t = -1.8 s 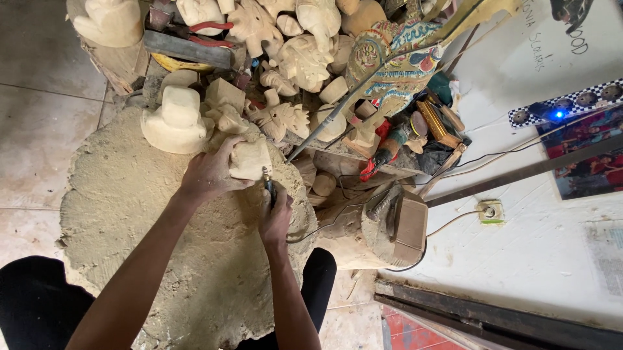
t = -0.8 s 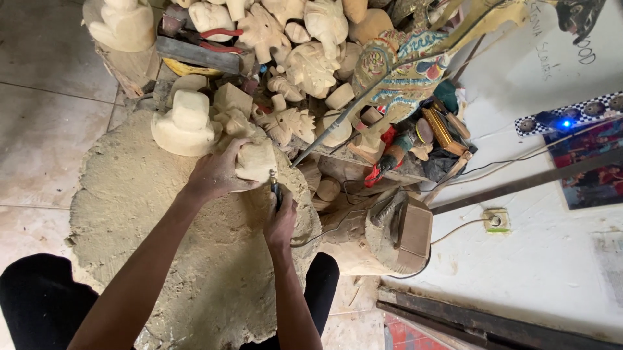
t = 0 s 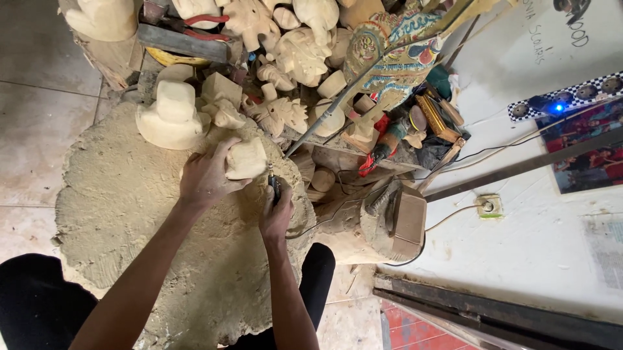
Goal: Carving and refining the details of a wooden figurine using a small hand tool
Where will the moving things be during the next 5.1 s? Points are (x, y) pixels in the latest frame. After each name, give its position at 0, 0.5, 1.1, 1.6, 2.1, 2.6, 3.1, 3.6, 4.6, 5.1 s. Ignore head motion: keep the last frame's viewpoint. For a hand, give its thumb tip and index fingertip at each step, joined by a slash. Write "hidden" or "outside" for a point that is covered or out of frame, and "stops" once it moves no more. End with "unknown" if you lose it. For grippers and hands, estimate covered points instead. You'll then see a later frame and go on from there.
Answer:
small black rotary carving tool: (274, 187) (269, 184) (272, 184) (272, 186) (264, 187) (261, 188) (266, 186) (262, 187) (268, 187) (262, 189)
right hand: (267, 188)/(275, 179) (262, 188)/(269, 179) (265, 187)/(273, 178) (267, 187)/(274, 178) (260, 190)/(266, 180) (255, 192)/(261, 183) (261, 190)/(267, 180) (257, 190)/(263, 181) (259, 190)/(266, 181) (258, 192)/(260, 184)

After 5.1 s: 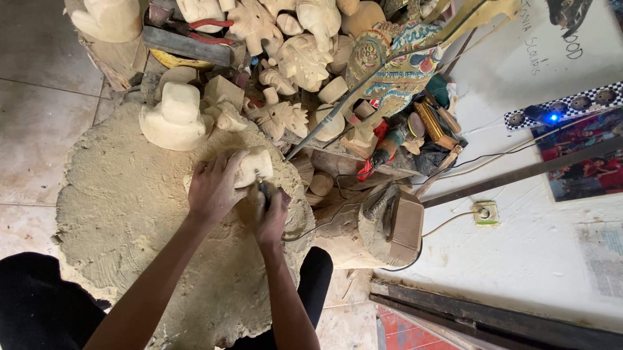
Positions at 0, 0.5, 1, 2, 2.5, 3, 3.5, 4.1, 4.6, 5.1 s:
small black rotary carving tool: (264, 191) (271, 188) stops
right hand: (260, 193)/(262, 186) (265, 191)/(271, 182) (265, 192)/(271, 182) (268, 190)/(275, 182) stops

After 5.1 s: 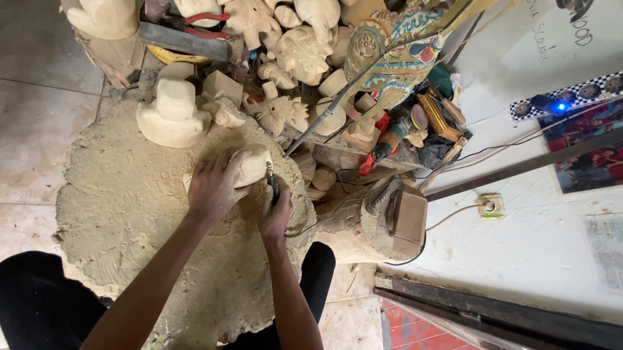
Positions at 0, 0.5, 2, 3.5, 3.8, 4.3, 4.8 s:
left hand: (248, 186)/(247, 152) (247, 178)/(254, 143) (260, 181)/(261, 152) (262, 181)/(263, 155) (258, 177)/(257, 145) (255, 182)/(254, 149) (253, 182)/(252, 153)

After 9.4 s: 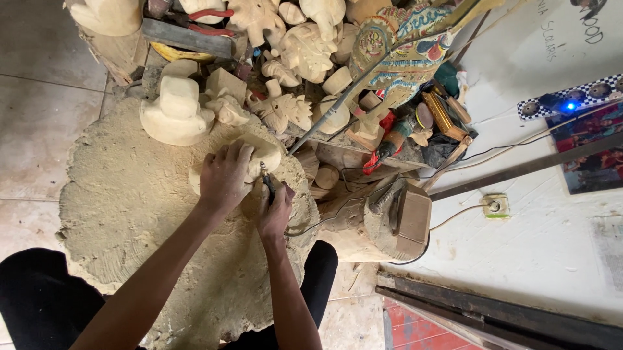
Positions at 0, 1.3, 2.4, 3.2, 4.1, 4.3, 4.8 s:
left hand: (251, 170)/(250, 150) (250, 178)/(246, 149) (238, 173)/(254, 130) (235, 184)/(251, 145) (236, 186)/(250, 146) (236, 182)/(251, 144) (238, 183)/(253, 140)

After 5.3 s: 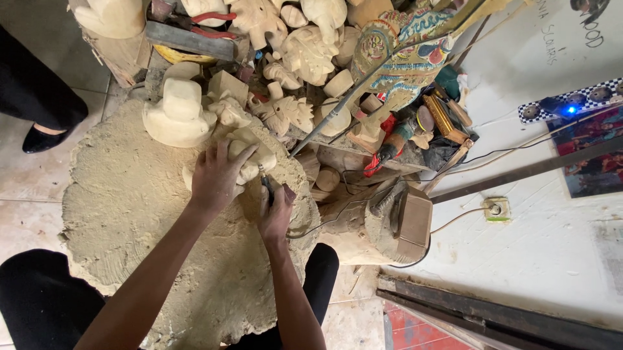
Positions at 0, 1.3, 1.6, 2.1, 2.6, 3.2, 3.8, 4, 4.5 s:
small black rotary carving tool: (267, 186) (270, 184) (275, 182) (271, 184) (273, 184) (279, 180) (275, 184) (273, 185) (269, 187)
left hand: (236, 182)/(253, 146) (237, 183)/(254, 145) (237, 184)/(253, 146) (237, 183)/(254, 147) (233, 168)/(252, 140) (255, 177)/(240, 135) (250, 178)/(242, 139) stops
right hand: (263, 189)/(266, 183) (263, 188)/(266, 184) (268, 185)/(270, 182) (264, 188)/(268, 183) (264, 185)/(269, 181) (272, 183)/(277, 174) (267, 186)/(271, 177) (266, 186)/(268, 182) (261, 190)/(264, 186)

